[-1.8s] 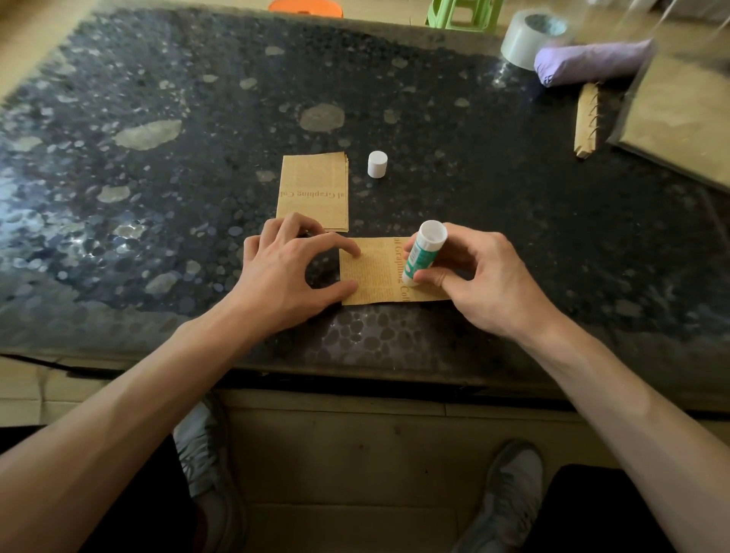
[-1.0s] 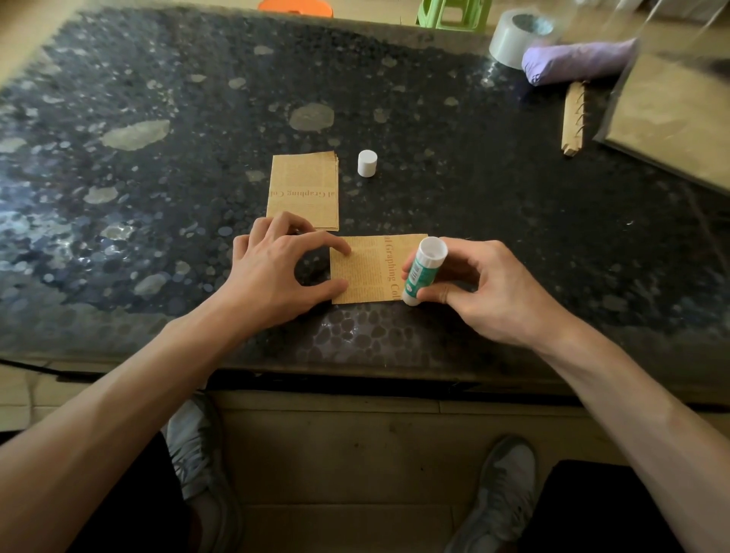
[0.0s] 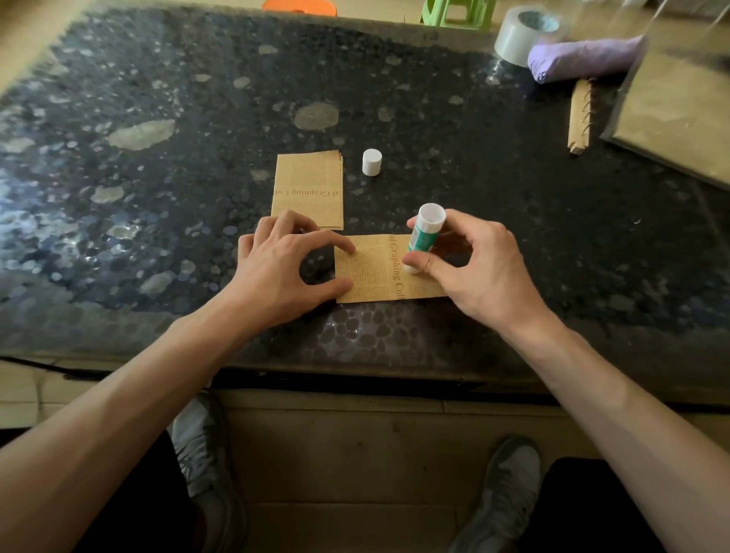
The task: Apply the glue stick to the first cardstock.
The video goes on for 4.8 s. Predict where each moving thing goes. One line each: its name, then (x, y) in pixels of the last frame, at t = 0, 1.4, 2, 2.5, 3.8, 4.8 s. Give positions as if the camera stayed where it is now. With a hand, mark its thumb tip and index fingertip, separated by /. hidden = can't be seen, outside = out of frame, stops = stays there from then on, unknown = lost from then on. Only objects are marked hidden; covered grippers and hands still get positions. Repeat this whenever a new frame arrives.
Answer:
green and white glue stick: (424, 235) (456, 233) (433, 236) (436, 248) (440, 255) (450, 231)
right hand: (403, 253)/(415, 227) (441, 254)/(445, 228) (411, 253)/(428, 229) (421, 269)/(427, 240) (421, 283)/(429, 248) (437, 257)/(433, 220)

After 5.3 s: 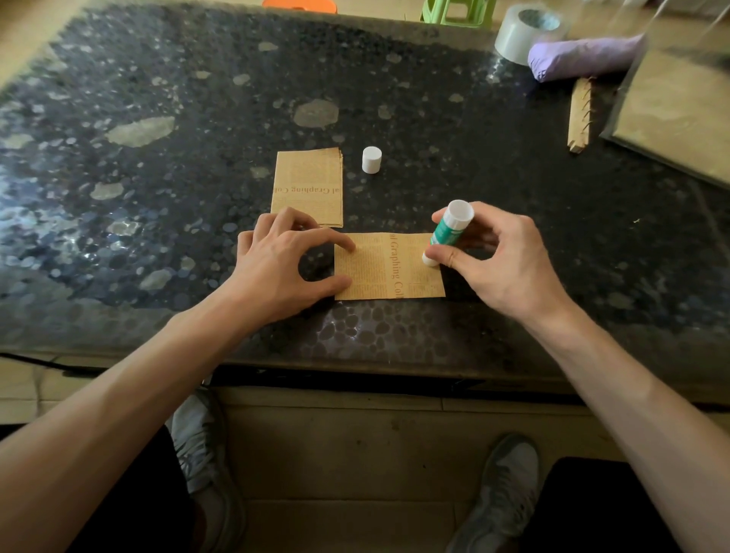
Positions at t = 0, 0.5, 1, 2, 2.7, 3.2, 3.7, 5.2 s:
green and white glue stick: (448, 230) (449, 242) (450, 251) (433, 237) (448, 263) (479, 229) (442, 253) (411, 159)
left hand: (352, 278)/(353, 241) (352, 276)/(354, 240) (353, 277)/(354, 241) (353, 277)/(354, 240) (353, 277)/(354, 239) (355, 276)/(355, 240) (353, 277)/(354, 240) (315, 200)/(304, 232)
right hand: (428, 250)/(436, 219) (437, 263)/(431, 239) (439, 272)/(431, 251) (423, 259)/(422, 219) (439, 280)/(441, 256) (458, 246)/(471, 217) (431, 269)/(439, 246) (405, 170)/(416, 152)

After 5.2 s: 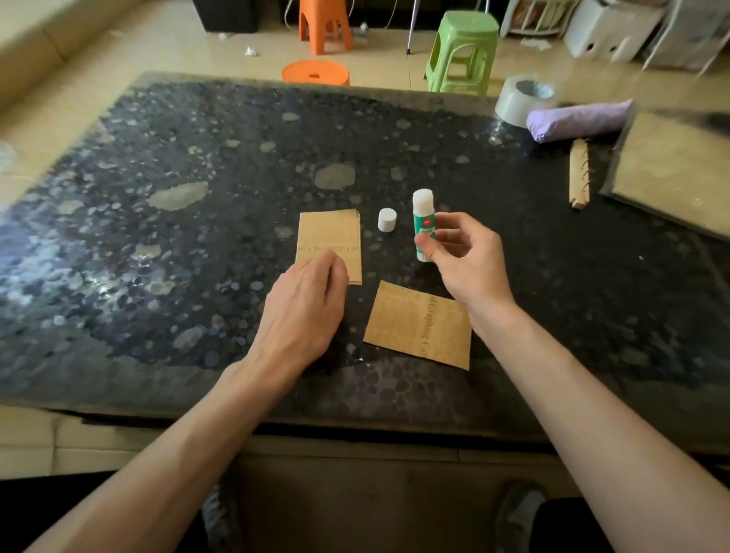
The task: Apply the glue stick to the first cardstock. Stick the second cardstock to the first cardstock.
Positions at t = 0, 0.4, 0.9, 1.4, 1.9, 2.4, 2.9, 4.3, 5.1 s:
green and white glue stick: (424, 223) (405, 211) stops
brown printed cardstock: (420, 325) (420, 325) (420, 325) (424, 324) (434, 357) stops
brown cardstock printed 'Print Origin': (330, 242) (330, 242) (330, 242) (330, 246) (327, 246) (366, 260) (420, 276) (436, 304) (424, 312)
left hand: (336, 262)/(326, 291) (347, 284)/(343, 283) (322, 285)/(323, 249) (315, 277)/(320, 270) (319, 283)/(326, 267) (372, 297)/(356, 296) (430, 308)/(418, 283) (400, 300)/(392, 256) (363, 307)/(359, 289)
right hand: (418, 232)/(428, 216) (399, 227)/(410, 208) (414, 328)/(436, 279) (460, 356)/(459, 281) (457, 326)/(461, 273) (425, 305)/(414, 299) (455, 294)/(441, 297) (463, 296)/(466, 284) (448, 302)/(455, 291)

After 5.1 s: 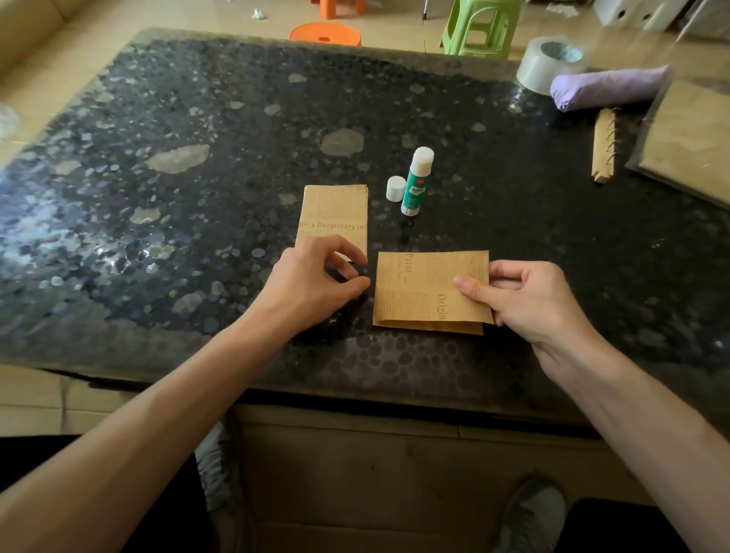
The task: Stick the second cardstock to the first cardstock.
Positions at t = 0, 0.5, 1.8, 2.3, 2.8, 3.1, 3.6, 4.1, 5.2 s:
brown cardstock printed 'Print Origin': (432, 287) (431, 293) (430, 295) (429, 294) (417, 295) (440, 284) (449, 279) (417, 295) (428, 297)
left hand: (369, 279)/(365, 260) (390, 299)/(378, 269) (393, 305)/(375, 264) (392, 307)/(385, 270) (392, 307)/(385, 269) (393, 306)/(384, 268) (388, 304)/(386, 253) (388, 305)/(386, 251) (396, 270)/(393, 257)
right hand: (458, 276)/(467, 265) (456, 280)/(463, 267) (454, 284)/(460, 270) (453, 284)/(459, 271) (434, 308)/(429, 288) (400, 306)/(392, 272) (385, 313)/(385, 261) (436, 299)/(446, 251) (446, 292)/(449, 267)

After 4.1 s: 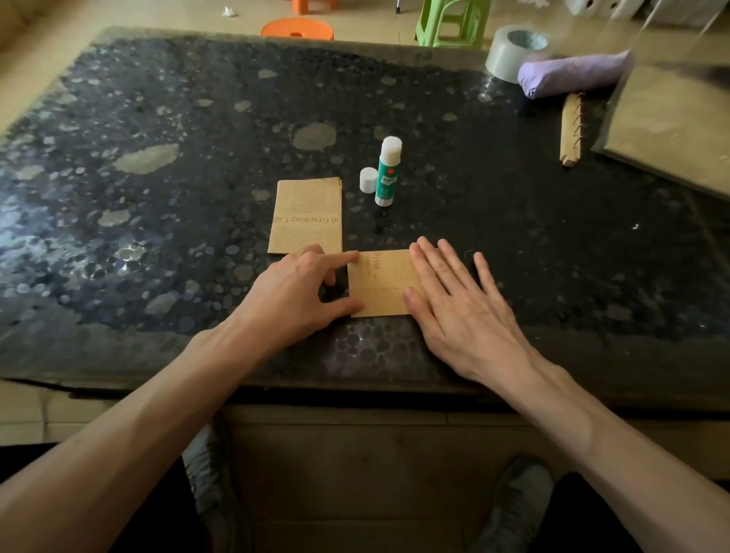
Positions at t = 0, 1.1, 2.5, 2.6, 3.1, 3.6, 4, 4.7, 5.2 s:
brown cardstock printed 'Print Origin': (392, 283) (401, 284) (393, 308) (391, 307) (393, 297) (398, 301) (389, 290) (397, 281) (404, 291)
left hand: (364, 294)/(360, 242) (368, 258)/(365, 246) (373, 269)/(375, 268) (372, 267)/(373, 267) (365, 260)/(368, 261) (382, 269)/(379, 278) (374, 262)/(372, 267) (363, 255)/(369, 258) (381, 276)/(379, 270)
right hand: (411, 286)/(419, 239) (418, 278)/(421, 253) (411, 267)/(411, 272) (413, 265)/(411, 271) (430, 257)/(426, 258) (397, 272)/(404, 275) (405, 265)/(409, 263) (421, 255)/(424, 251) (404, 273)/(412, 268)

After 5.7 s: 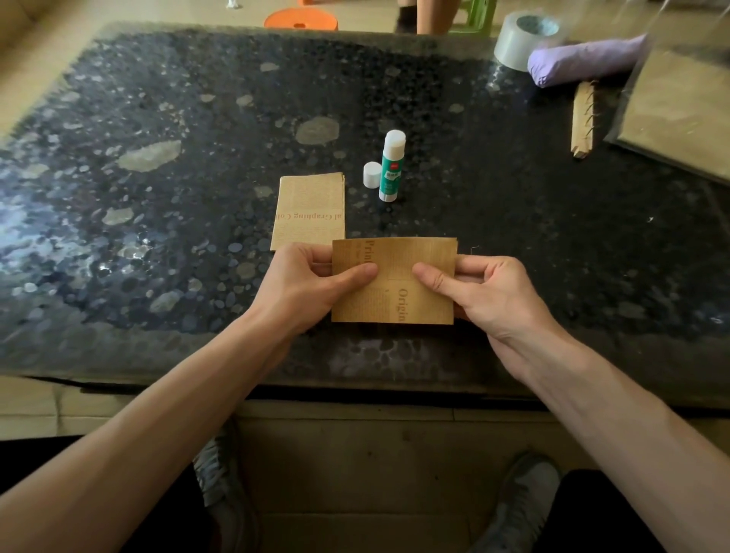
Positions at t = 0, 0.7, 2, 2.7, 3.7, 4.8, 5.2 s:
brown cardstock printed 'Print Origin': (394, 280) (395, 268) (399, 258) (402, 262) (394, 254) (397, 247) (409, 237)
left hand: (374, 266)/(371, 261) (372, 262)/(372, 255) (360, 253)/(371, 255) (378, 274)/(381, 271) (379, 277)/(382, 275) (372, 275)/(378, 276) (375, 257)/(381, 258)
right hand: (418, 267)/(421, 259) (417, 261)/(424, 251) (433, 258)/(435, 254) (416, 271)/(421, 263) (410, 279)/(411, 271) (425, 274)/(421, 268) (452, 261)/(453, 255)

